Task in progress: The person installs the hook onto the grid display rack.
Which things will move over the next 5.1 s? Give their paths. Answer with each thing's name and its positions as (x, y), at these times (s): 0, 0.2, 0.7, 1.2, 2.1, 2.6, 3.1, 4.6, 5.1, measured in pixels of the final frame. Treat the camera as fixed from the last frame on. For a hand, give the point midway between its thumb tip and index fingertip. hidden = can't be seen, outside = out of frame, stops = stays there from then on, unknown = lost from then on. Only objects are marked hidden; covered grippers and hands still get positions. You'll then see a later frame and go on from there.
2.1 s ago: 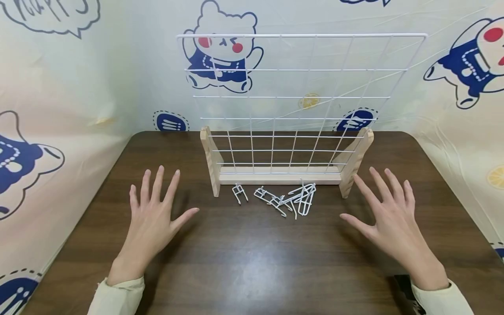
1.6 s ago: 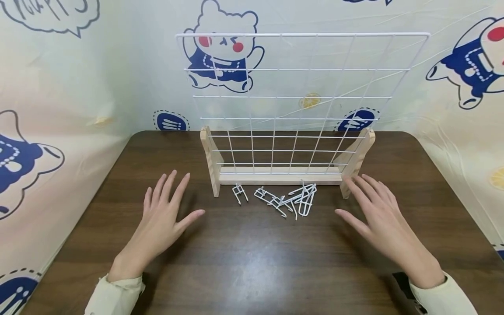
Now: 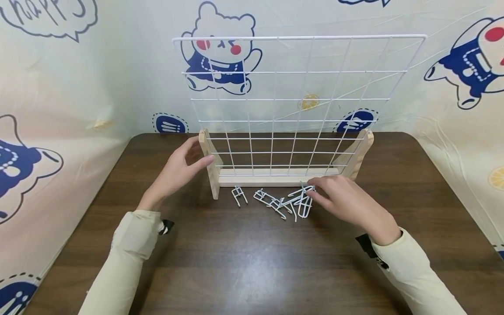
long white wire hook: (305, 203) (305, 203) (305, 200) (322, 202) (322, 188) (324, 190) (326, 184) (344, 149) (344, 146)
right hand: (301, 193) (302, 193) (303, 194) (312, 189) (319, 176) (322, 177) (322, 173) (352, 153) (359, 151)

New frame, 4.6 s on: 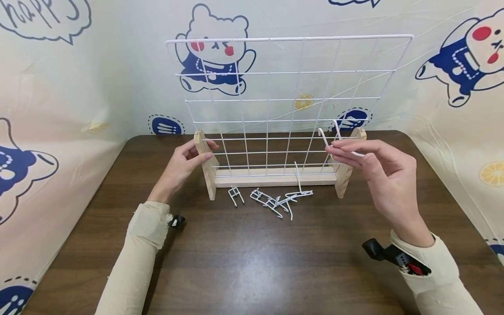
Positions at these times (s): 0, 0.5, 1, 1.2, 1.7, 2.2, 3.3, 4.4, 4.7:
long white wire hook: (335, 147) (336, 144) (356, 134) (356, 137) (364, 131) (374, 104) (376, 95) stops
right hand: (344, 150) (350, 148) (364, 138) (352, 136) (366, 128) (380, 103) (375, 96) (363, 114) (341, 127)

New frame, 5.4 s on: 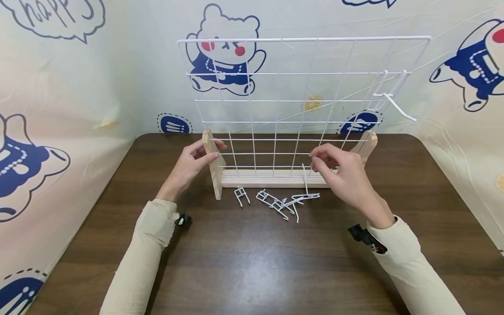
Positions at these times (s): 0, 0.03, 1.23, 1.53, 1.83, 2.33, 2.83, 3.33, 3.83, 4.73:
long white wire hook: (306, 194) (306, 194) (307, 194) (307, 192) (308, 191) (308, 193) (307, 189) (304, 191) (298, 185) (295, 190)
right hand: (306, 158) (305, 159) (296, 182) (301, 178) (304, 177) (299, 178) (296, 181) (294, 181) (293, 176) (289, 177)

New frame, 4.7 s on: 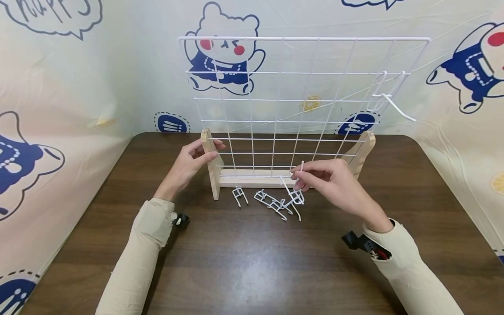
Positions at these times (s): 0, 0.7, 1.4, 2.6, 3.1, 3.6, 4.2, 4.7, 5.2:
long white wire hook: (295, 190) (294, 178) (303, 158) (325, 110) (324, 91) (324, 97) stops
right hand: (288, 176) (293, 173) (308, 163) (329, 116) (322, 98) (319, 111) (302, 156) (290, 182) (288, 204)

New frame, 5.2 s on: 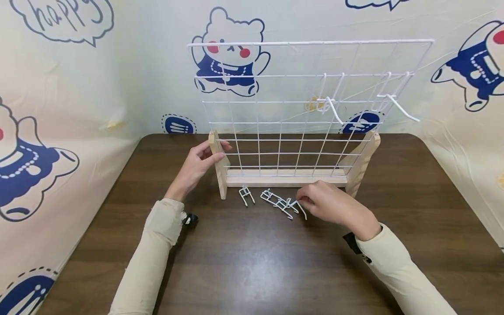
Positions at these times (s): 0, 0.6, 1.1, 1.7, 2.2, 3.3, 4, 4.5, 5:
short white wire hook: (296, 205) (293, 203) (295, 197) (294, 195) (295, 195) (301, 195) (300, 195) (301, 193) (299, 189)
right hand: (294, 203) (293, 209) (298, 204) (301, 204) (298, 203) (293, 193) (290, 189) (292, 187) (293, 181)

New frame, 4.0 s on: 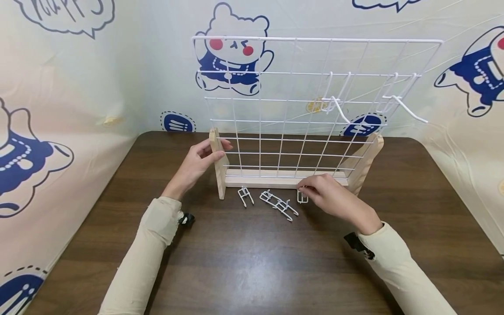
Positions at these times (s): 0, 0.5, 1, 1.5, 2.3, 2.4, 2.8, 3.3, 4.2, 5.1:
short white wire hook: (302, 196) (304, 194) (303, 190) (298, 190) (282, 194) (281, 191) (279, 176) (277, 153) (275, 113) (275, 82)
right hand: (291, 190) (293, 188) (294, 182) (289, 179) (280, 196) (279, 197) (274, 190) (272, 163) (266, 127) (262, 93)

